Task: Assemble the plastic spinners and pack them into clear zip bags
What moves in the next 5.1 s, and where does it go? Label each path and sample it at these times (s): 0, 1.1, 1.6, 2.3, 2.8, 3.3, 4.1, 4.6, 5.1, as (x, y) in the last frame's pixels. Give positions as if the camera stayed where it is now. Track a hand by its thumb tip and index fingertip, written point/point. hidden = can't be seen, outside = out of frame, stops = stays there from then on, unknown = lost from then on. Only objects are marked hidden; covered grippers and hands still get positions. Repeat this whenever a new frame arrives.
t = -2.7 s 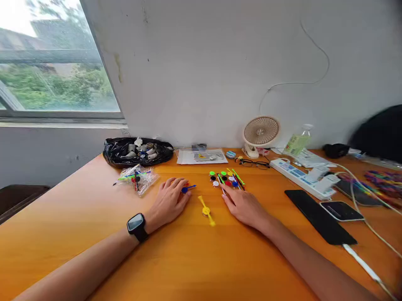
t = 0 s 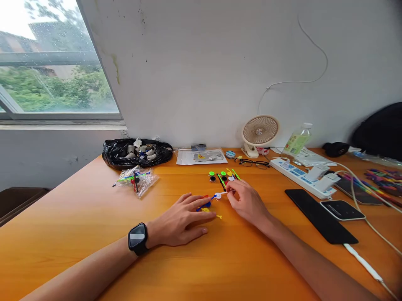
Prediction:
yellow plastic spinner: (207, 212) (185, 195) stops
white spinner arrow: (222, 193) (216, 210) (213, 207) (213, 206) (210, 209) (205, 210) (206, 213) (203, 213) (205, 220)
white round spinner base: (218, 196) hidden (200, 210) (201, 209) (206, 212) (205, 213) (206, 214) (205, 213) (205, 220)
left hand: (206, 231)/(219, 217) (204, 218)/(212, 213) (201, 218)/(208, 208) (201, 213)/(205, 205) (206, 217)/(211, 211) (205, 215)/(209, 211) (206, 217)/(209, 218) (206, 220)/(207, 211) (193, 197)/(197, 193)
right hand: (231, 190)/(229, 194) (217, 212)/(213, 213) (215, 209)/(212, 211) (216, 208)/(216, 209) (212, 211)/(211, 212) (211, 211)/(207, 213) (213, 213)/(208, 217) (211, 209)/(209, 205) (218, 192)/(219, 198)

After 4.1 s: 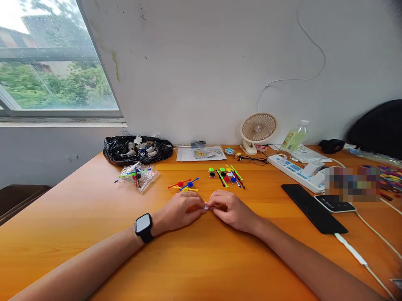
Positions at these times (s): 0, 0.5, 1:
left hand: (206, 210)/(208, 212) (206, 213)/(207, 205) (194, 192)/(197, 188)
right hand: (213, 207)/(207, 211) (210, 203)/(209, 200) (217, 187)/(218, 193)

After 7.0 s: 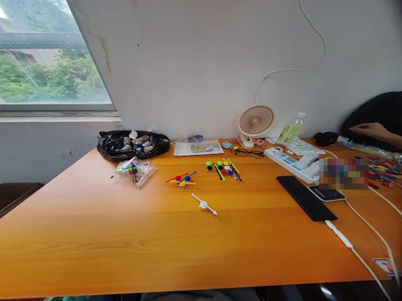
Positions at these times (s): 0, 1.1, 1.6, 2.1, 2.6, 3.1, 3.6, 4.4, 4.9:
white spinner arrow: (203, 205) (203, 205) (203, 205) (203, 205) (187, 181) (184, 176) (180, 172) stops
white round spinner base: (203, 205) (203, 205) (203, 205) (203, 205) (186, 181) (183, 176) (180, 172) stops
black spinner arrow: (218, 171) (218, 171) (218, 171) (218, 171) (216, 170) (215, 178) (212, 184) (217, 169) (216, 171)

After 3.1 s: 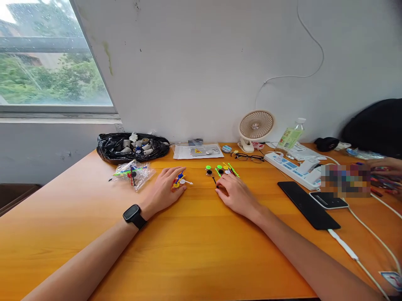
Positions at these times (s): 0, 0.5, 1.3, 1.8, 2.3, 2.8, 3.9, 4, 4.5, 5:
black spinner arrow: (215, 182) (212, 189) (217, 173) (215, 175) (212, 193) (207, 203) (203, 205) stops
black round spinner base: (209, 172) (209, 172) (209, 172) (208, 173) (210, 209) (209, 210) (205, 207) stops
left hand: (185, 185)/(188, 169) (199, 206)/(206, 199) (192, 197)/(199, 190) (194, 199)/(200, 193) (203, 214)/(206, 189) (201, 205)/(205, 205) (201, 207)/(207, 207) (201, 209)/(208, 209) (204, 217)/(206, 211) (195, 194)/(199, 185)
right hand: (218, 189)/(218, 189) (218, 187)/(216, 189) (226, 179)/(218, 180) (225, 181)/(217, 183) (223, 187)/(223, 195) (212, 206)/(208, 200) (208, 206)/(207, 199) (209, 205)/(208, 198) (208, 199)/(210, 195) (224, 176)/(223, 181)

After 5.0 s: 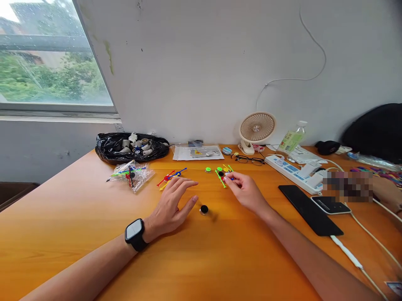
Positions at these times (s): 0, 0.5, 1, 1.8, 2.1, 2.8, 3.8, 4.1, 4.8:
green spinner arrow: (220, 179) (220, 179) (220, 180) (212, 191) (215, 182) (216, 177) (216, 172) (216, 173) (217, 177)
left hand: (194, 197)/(198, 187) (186, 188)/(184, 196) (187, 191)/(187, 196) (189, 191)/(189, 196) (189, 192)/(189, 197) (189, 195)/(190, 199) (190, 196)/(190, 200) (190, 196)/(191, 200) (192, 193)/(195, 192)
right hand: (223, 178)/(223, 183) (222, 186)/(220, 179) (221, 188)/(220, 179) (216, 192)/(215, 194) (220, 184)/(219, 186) (222, 179)/(219, 179) (218, 183)/(214, 180) (216, 184)/(214, 180) (216, 183)/(222, 190)

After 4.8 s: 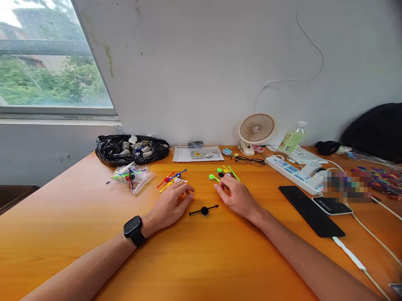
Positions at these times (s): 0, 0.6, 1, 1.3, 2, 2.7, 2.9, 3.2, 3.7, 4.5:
black spinner arrow: (204, 211) (191, 192) (186, 184) stops
black round spinner base: (205, 211) (191, 192) (188, 189) (186, 186) (186, 186) (186, 186) (186, 186) (186, 186) (186, 186) hidden
green spinner arrow: (217, 180) (222, 193) (214, 203) (213, 200) (206, 195) (206, 206) stops
green round spinner base: (212, 176) (216, 193) (207, 203) (207, 203) (205, 208) stops
left hand: (192, 195)/(195, 194) (190, 196)/(184, 201) (193, 198)/(195, 192) (200, 208)/(205, 199) (194, 198)/(200, 196) (198, 206)/(200, 207) (198, 206)/(201, 208) (198, 206)/(201, 208) (199, 210)/(208, 208) (199, 209)/(206, 197)
right hand: (216, 185)/(223, 192) (222, 182)/(240, 195) (214, 193)/(234, 200) (214, 198)/(227, 203) (208, 196)/(207, 196) (212, 205)/(208, 199) (212, 207)/(208, 201) (211, 207)/(208, 201) (207, 205)/(208, 202) (212, 190)/(221, 205)

